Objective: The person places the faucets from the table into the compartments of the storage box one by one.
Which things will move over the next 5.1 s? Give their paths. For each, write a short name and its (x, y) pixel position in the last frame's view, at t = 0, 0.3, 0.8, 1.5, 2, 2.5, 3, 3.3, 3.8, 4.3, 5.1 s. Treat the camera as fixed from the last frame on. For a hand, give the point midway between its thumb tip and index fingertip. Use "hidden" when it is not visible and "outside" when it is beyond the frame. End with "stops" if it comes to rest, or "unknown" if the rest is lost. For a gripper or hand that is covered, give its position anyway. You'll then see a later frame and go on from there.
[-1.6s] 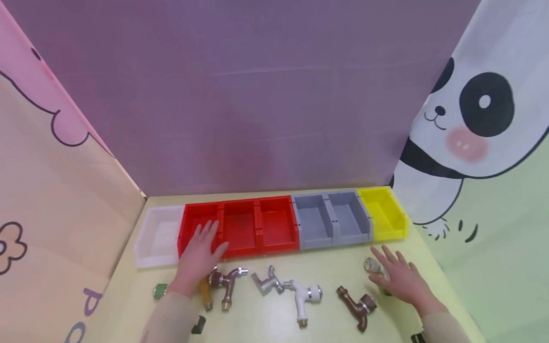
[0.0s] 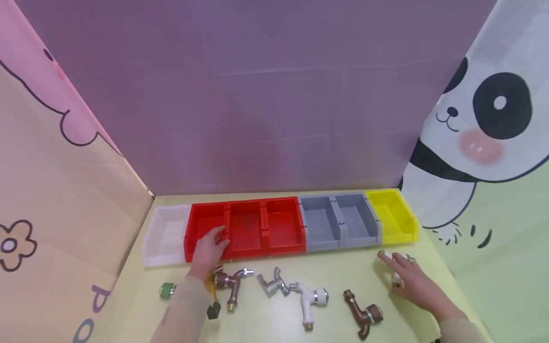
white plastic faucet: (395, 260) (401, 246) (402, 222) (398, 208) (395, 206) (388, 213) stops
right hand: (386, 272) (390, 258) (390, 233) (387, 219) (385, 217) (384, 221) (376, 253) (361, 288) (350, 308) (347, 320) (347, 318)

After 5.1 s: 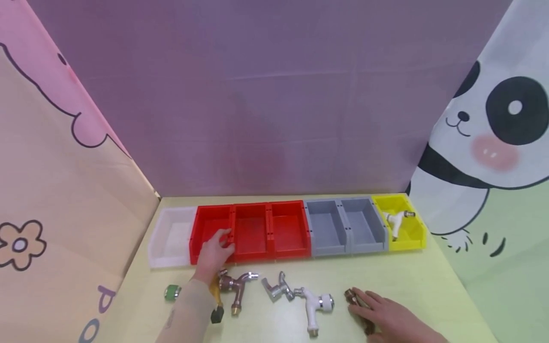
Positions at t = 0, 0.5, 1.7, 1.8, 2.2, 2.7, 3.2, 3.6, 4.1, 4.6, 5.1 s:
bronze faucet: (363, 315) (358, 295) (359, 223) (360, 220) (360, 217) (358, 217) (356, 226) stops
right hand: (353, 325) (357, 306) (357, 236) (358, 232) (358, 228) (357, 228) (353, 229) (343, 243) (324, 274) (312, 302) (306, 321)

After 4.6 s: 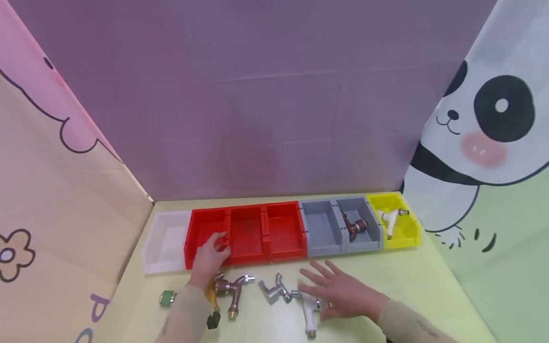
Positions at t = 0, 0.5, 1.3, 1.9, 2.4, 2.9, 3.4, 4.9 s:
white faucet with chrome-ringed knob: (309, 304) (309, 304) (306, 305) (306, 305) (308, 285) (315, 250) (323, 225) (315, 224)
right hand: (309, 303) (304, 322) (304, 330) (305, 331) (307, 309) (313, 272) (318, 245) (297, 258)

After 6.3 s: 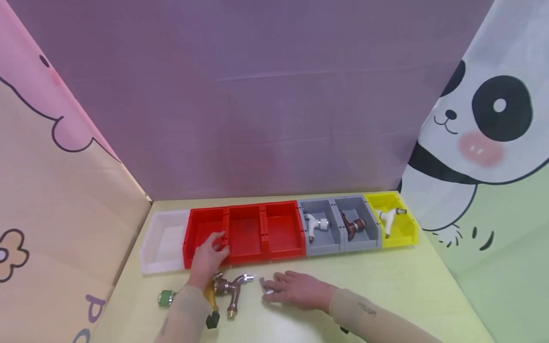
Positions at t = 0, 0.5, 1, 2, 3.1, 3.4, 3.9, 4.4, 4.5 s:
small chrome faucet: (270, 289) (270, 289) (270, 288) (275, 254) (277, 225) (283, 239) stops
right hand: (273, 299) (272, 301) (271, 301) (274, 260) (279, 237) (281, 239) (293, 236) (301, 229) (302, 228)

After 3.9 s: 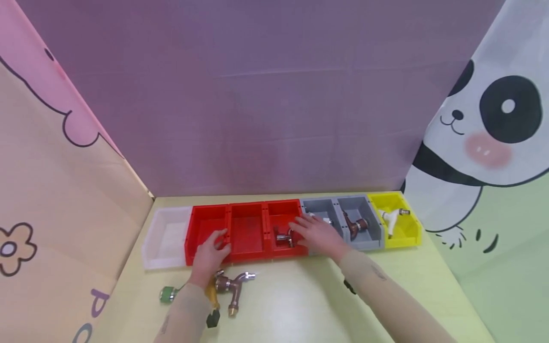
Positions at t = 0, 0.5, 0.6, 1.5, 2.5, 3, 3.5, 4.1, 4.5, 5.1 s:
bronze faucet with chrome nozzle: (234, 284) (234, 284) (234, 284) (234, 284) (236, 283) (238, 279) (245, 256) (248, 231) stops
left hand: (231, 239) (230, 239) (231, 240) (246, 285) (244, 302) (248, 295) (252, 276) (254, 249) (257, 240) (256, 238)
right hand: (295, 235) (304, 228) stops

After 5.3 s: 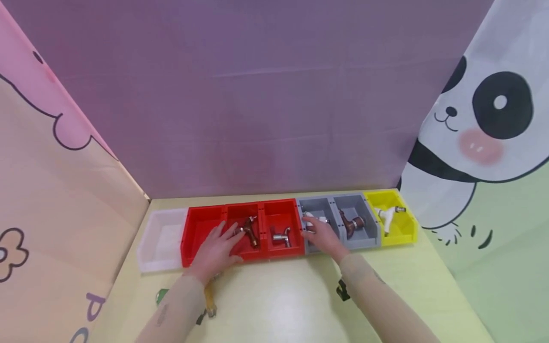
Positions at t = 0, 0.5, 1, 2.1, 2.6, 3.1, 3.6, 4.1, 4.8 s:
yellow faucet: (209, 297) (209, 297) (209, 297) (208, 283) (205, 262) (201, 235) (201, 224) (203, 221) (209, 228)
left hand: (245, 247) (226, 277) (226, 303) (223, 305) (222, 279) (216, 253) (216, 239) (218, 236) (218, 241)

